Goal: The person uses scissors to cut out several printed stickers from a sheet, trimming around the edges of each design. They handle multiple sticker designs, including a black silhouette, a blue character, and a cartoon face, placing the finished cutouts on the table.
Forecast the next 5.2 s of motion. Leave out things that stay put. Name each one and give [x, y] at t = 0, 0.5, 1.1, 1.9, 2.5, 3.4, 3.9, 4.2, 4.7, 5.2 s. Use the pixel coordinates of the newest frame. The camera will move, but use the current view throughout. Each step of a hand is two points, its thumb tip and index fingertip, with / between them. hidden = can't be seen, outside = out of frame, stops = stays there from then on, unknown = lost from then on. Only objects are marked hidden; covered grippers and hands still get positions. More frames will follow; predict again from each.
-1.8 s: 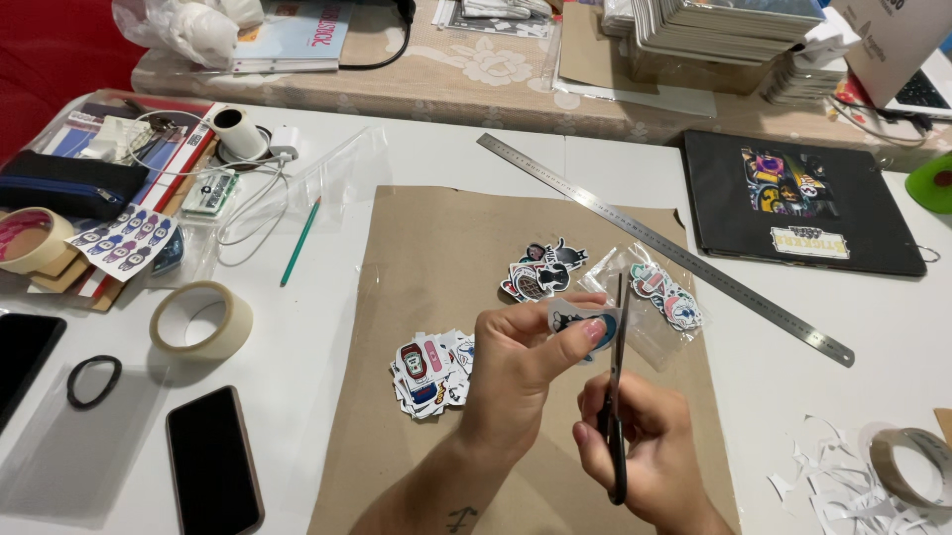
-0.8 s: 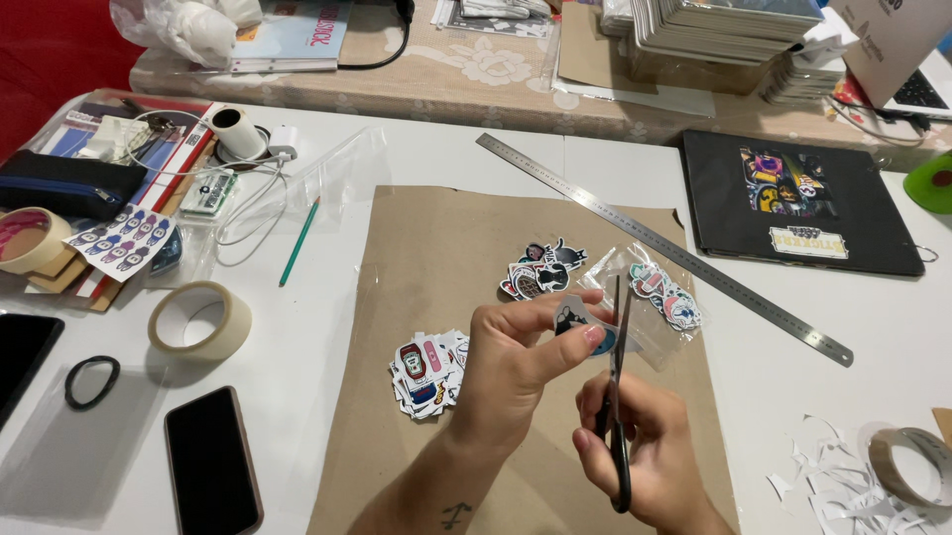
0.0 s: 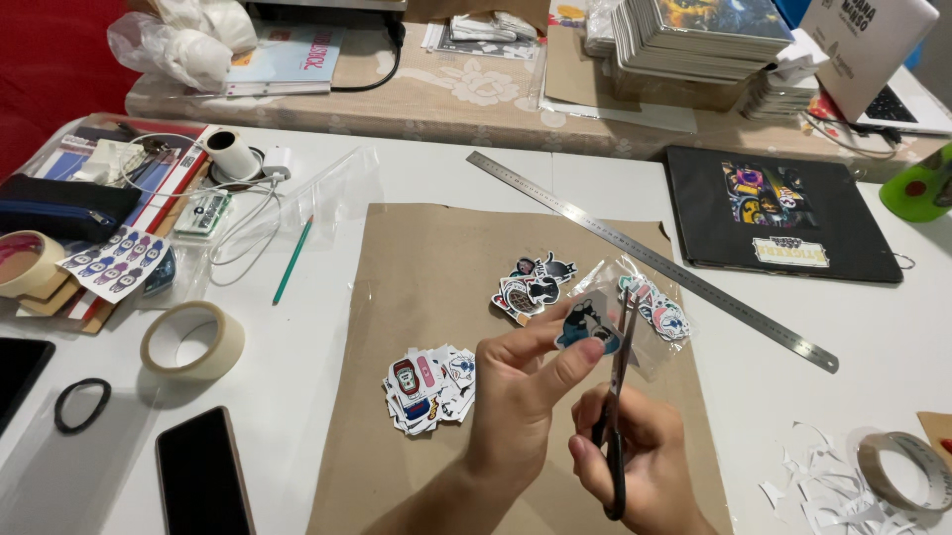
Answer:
blue character sticker: [588, 325] [583, 333] [574, 330] [575, 337] [582, 346] [590, 348] [597, 358] [597, 361] [597, 365] [589, 353]
left hand: [601, 347]/[607, 331] [592, 353]/[591, 344] [579, 339]/[576, 334] [582, 344]/[570, 339] [590, 357]/[579, 345] [603, 361]/[599, 353] [605, 370]/[599, 364] [606, 375]/[602, 370] [608, 378]/[605, 372] [595, 362]/[595, 358]

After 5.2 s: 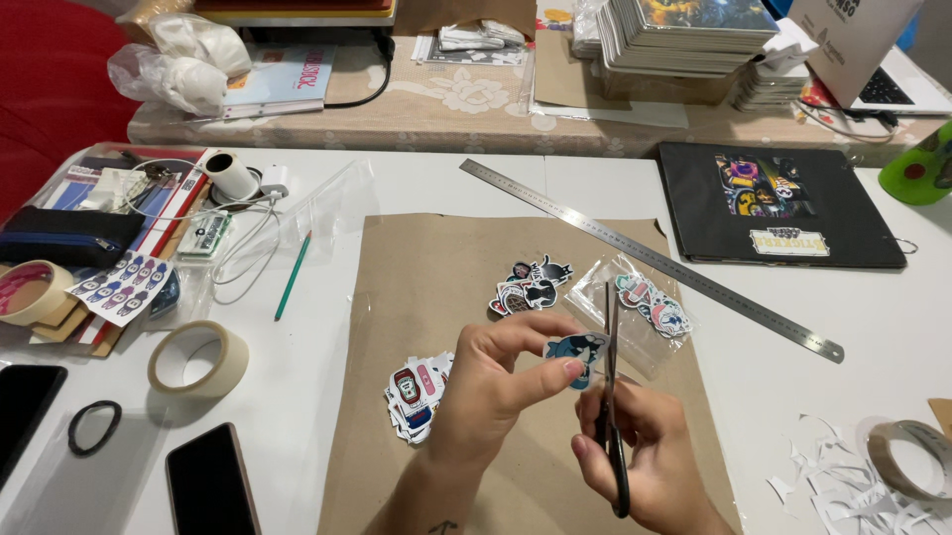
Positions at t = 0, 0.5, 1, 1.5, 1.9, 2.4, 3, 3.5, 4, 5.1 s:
black-handled scissors: [610, 397] [596, 403] [593, 408] [594, 408] [596, 405] [595, 409] [596, 411] [594, 408] [592, 405] [849, 391]
blue character sticker: [574, 357] [554, 332] [541, 330] [548, 341] [549, 336] [550, 341] [551, 336] [550, 337] [550, 337] [522, 323]
left hand: [580, 366]/[580, 362] [550, 336]/[544, 341] [566, 338]/[570, 324] [574, 350]/[574, 349] [572, 345]/[573, 334] [573, 356]/[572, 344] [568, 344]/[562, 342] [570, 344]/[565, 340] [571, 344]/[565, 351] [537, 331]/[531, 326]
right hand: [572, 438]/[591, 433] [568, 444]/[582, 441] [562, 446]/[580, 445] [564, 450]/[581, 444] [568, 447]/[583, 443] [570, 454]/[585, 447] [568, 450]/[584, 448] [565, 450]/[583, 448] [559, 445]/[582, 449] [795, 420]/[818, 424]

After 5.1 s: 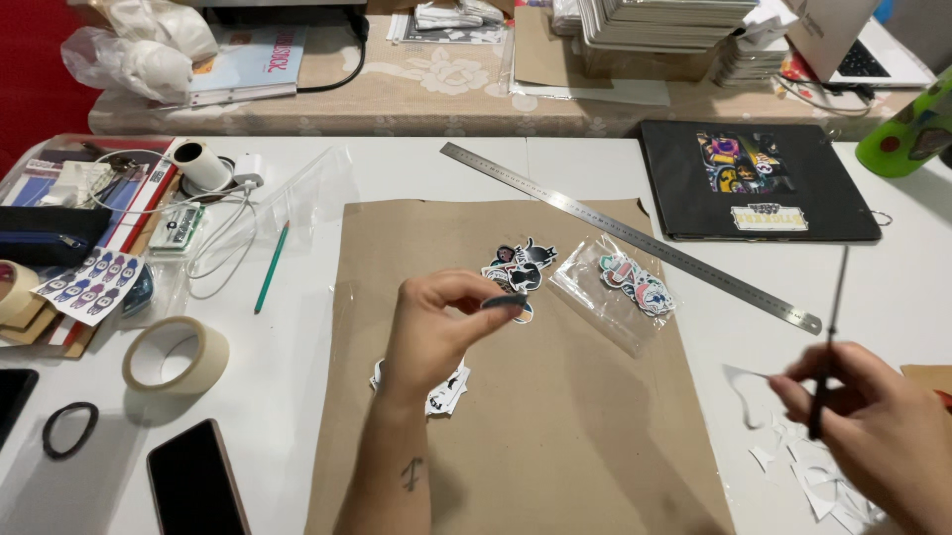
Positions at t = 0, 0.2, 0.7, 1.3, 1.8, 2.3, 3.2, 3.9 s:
black-handled scissors: [827, 357] outside [944, 407] [771, 368] [586, 389] [577, 394] [595, 387] [598, 388]
cartoon face sticker: hidden hidden hidden hidden hidden [440, 315] [536, 392] [543, 396]
left hand: [521, 310]/[515, 304] [523, 301]/[511, 302] [499, 266]/[484, 249] [413, 360]/[395, 327] [443, 369]/[422, 333] [446, 323]/[439, 318] [539, 400]/[539, 391] [544, 400]/[540, 398]
right hand: [775, 388]/[797, 390] [886, 436]/[910, 440] [886, 424]/[908, 416] [715, 385]/[746, 345] [551, 420]/[562, 392] [544, 428]/[555, 396] [556, 409]/[569, 397] [558, 410]/[571, 394]

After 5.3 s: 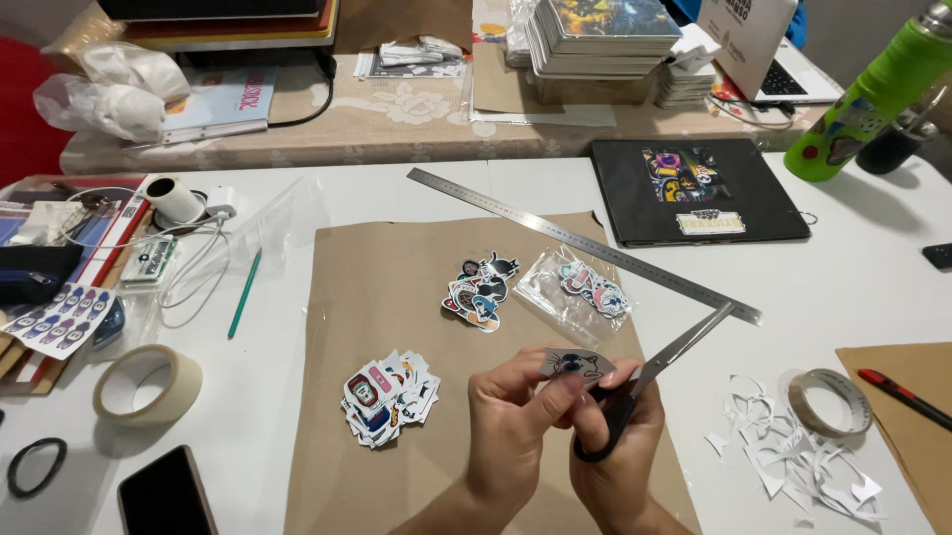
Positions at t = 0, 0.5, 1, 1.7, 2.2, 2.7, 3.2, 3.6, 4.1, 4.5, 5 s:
black-handled scissors: [643, 379] [533, 413] [538, 399] [540, 396] [533, 401] [533, 398] [535, 395] [539, 390] [541, 389] stops
cartoon face sticker: [576, 367] [505, 354] [507, 352] [507, 347] [504, 341] [504, 347] [509, 348] [509, 348] [512, 348] stops
left hand: [577, 376]/[582, 379] [511, 358]/[500, 382] [517, 356]/[501, 389] [515, 352]/[502, 380] [499, 343]/[495, 360] [506, 352]/[504, 353] [515, 356]/[509, 363] [519, 355]/[515, 374] [524, 357]/[511, 385] [528, 361]/[518, 382] [521, 358]/[515, 371]
right hand: [577, 393]/[607, 390] [487, 469]/[507, 460] [493, 447]/[514, 440] [496, 442]/[524, 437] [493, 453]/[516, 448] [496, 451]/[513, 439] [497, 446]/[515, 437] [499, 439]/[519, 435] [500, 436]/[521, 432] [507, 432]/[522, 432] [505, 430]/[527, 426]

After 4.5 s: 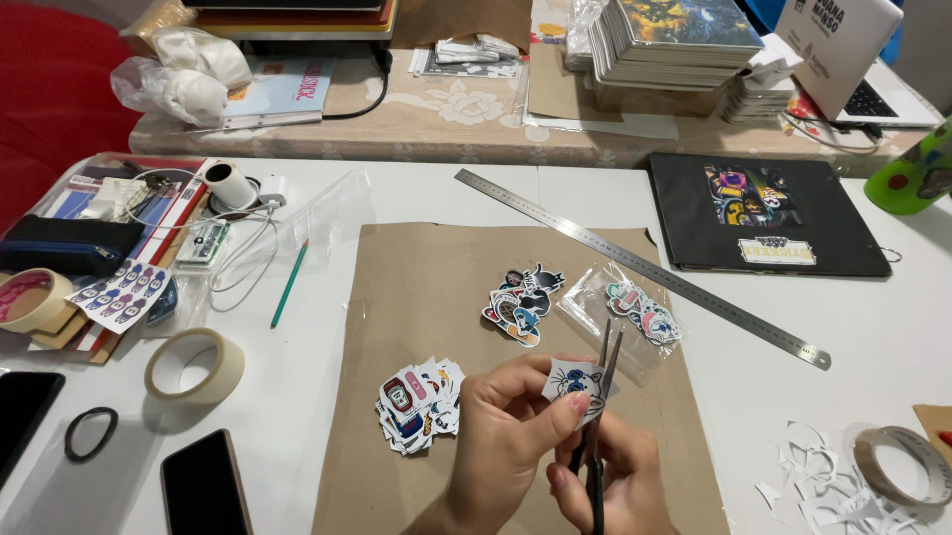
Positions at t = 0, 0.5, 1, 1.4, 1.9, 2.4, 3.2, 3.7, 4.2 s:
black-handled scissors: [593, 422] [599, 421] [585, 428] [571, 437] [570, 436] [575, 430] stops
cartoon face sticker: [574, 386] [575, 381] [556, 369] [539, 368] [541, 373] [552, 377] [561, 379] [551, 377] [556, 383]
left hand: [589, 399]/[576, 418] [580, 393]/[572, 406] [549, 371]/[549, 373] [534, 360]/[536, 359] [542, 368]/[541, 361] [551, 374]/[548, 371] [559, 378]/[558, 377] [548, 371]/[550, 361] [556, 378]/[555, 374]
right hand: [553, 465]/[569, 466] [553, 464]/[575, 461] [543, 478]/[567, 471] [538, 492]/[555, 487] [534, 495]/[558, 485] [534, 488]/[563, 482] [541, 475]/[562, 466] stops

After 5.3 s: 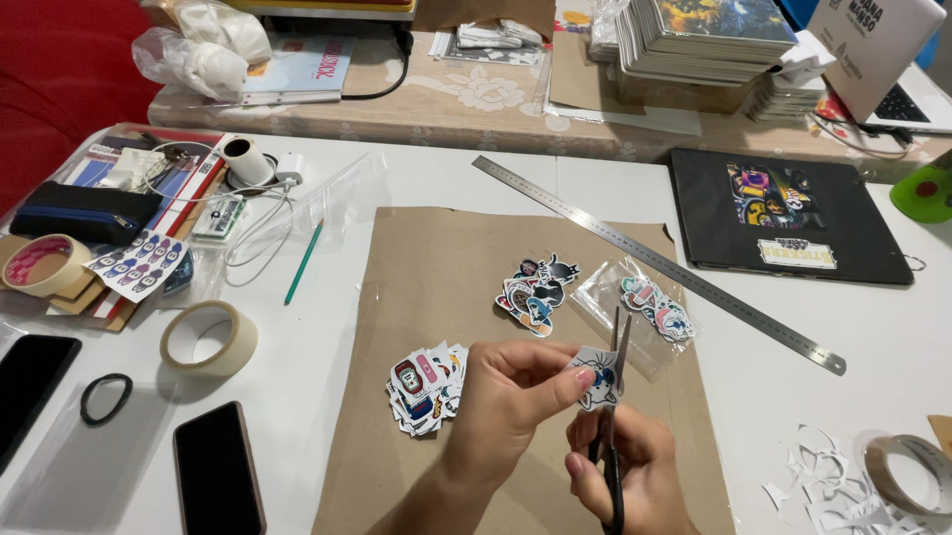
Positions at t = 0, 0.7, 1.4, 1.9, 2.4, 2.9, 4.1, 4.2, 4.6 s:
black-handled scissors: [611, 409] [586, 422] [599, 418] stops
cartoon face sticker: [592, 377] [555, 359] [573, 348] [576, 355] [566, 353] [571, 363] [567, 357] [567, 357] [571, 366]
left hand: [595, 374]/[594, 384] [560, 349]/[569, 341] [582, 359]/[587, 345] [581, 362]/[586, 358] [576, 363]/[577, 358] [583, 370]/[575, 372] [575, 359]/[569, 363] [574, 360]/[570, 360] [582, 369]/[574, 370]

